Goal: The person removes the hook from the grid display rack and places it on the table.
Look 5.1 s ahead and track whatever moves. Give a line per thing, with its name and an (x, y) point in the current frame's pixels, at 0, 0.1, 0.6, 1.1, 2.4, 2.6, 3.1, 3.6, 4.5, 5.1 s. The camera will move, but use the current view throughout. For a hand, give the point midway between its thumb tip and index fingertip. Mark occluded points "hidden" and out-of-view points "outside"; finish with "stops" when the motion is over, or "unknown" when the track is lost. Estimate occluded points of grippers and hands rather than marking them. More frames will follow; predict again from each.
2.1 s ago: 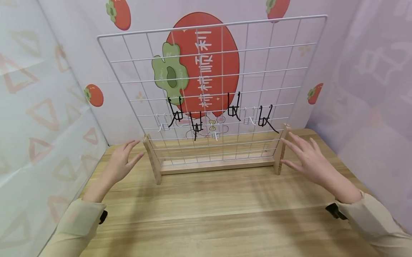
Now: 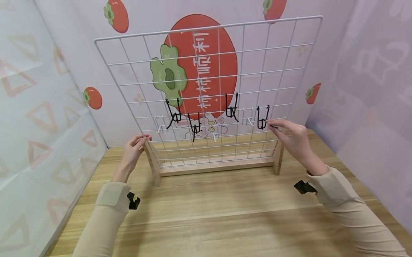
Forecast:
black wire hook: (264, 120) (265, 120) (267, 113) (271, 114) (273, 152) (271, 156) (271, 164) (272, 170) (272, 175) (273, 176)
right hand: (271, 126) (272, 123) (275, 114) (280, 116) (281, 157) (279, 161) (276, 168) (274, 171) (273, 175) (273, 175)

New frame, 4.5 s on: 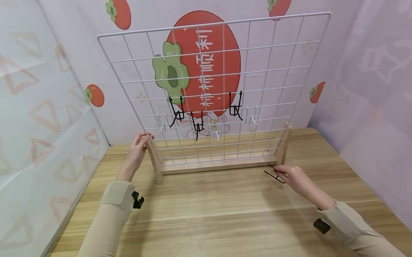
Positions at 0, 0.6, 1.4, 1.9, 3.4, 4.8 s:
black wire hook: (276, 175) (275, 175) (273, 174) (271, 177) (270, 183) (277, 176)
right hand: (276, 175) (276, 175) (272, 180) (270, 183) (268, 180) (260, 144)

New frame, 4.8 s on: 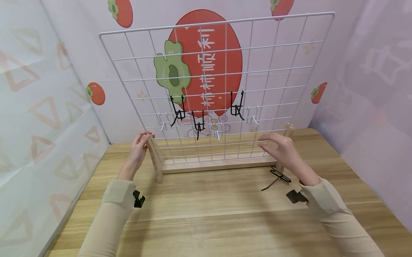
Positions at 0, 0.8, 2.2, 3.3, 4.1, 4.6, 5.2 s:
white wire hook: (253, 116) (253, 116) (252, 117) (255, 112) (262, 122) (264, 131) (263, 144)
right hand: (261, 144) (260, 126) (257, 122) (262, 117) (268, 127) (270, 136) (269, 149)

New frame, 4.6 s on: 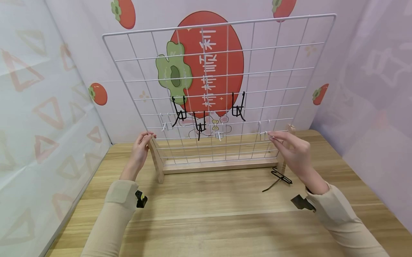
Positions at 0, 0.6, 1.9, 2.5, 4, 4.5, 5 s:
white wire hook: (265, 132) (264, 145) (261, 166) (264, 170) (265, 174) (262, 173) (261, 173)
right hand: (271, 137) (270, 149) (266, 171) (268, 174) (267, 177) (265, 179) (263, 182)

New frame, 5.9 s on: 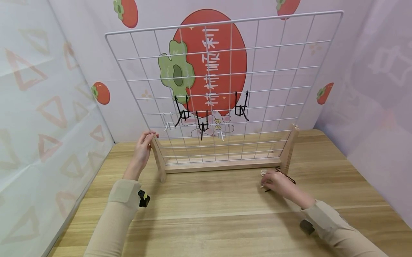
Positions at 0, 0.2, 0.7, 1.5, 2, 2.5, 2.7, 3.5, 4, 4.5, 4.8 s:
right hand: (264, 185) (263, 183) (262, 176) (258, 157) (256, 142) (254, 130) (254, 126) (247, 117) (245, 117) (246, 113) (247, 110)

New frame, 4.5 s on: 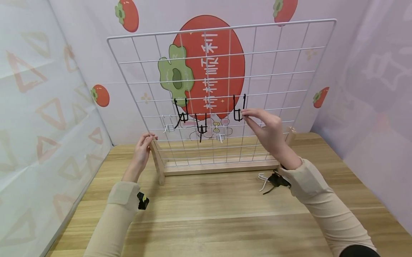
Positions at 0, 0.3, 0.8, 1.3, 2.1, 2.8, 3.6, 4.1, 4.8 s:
black wire hook: (239, 111) (240, 110) (241, 105) (243, 106) (245, 117) (247, 133) (246, 153) (245, 163) (247, 170)
right hand: (244, 116) (245, 113) (247, 108) (249, 111) (253, 123) (253, 137) (251, 154) (250, 165) (250, 170)

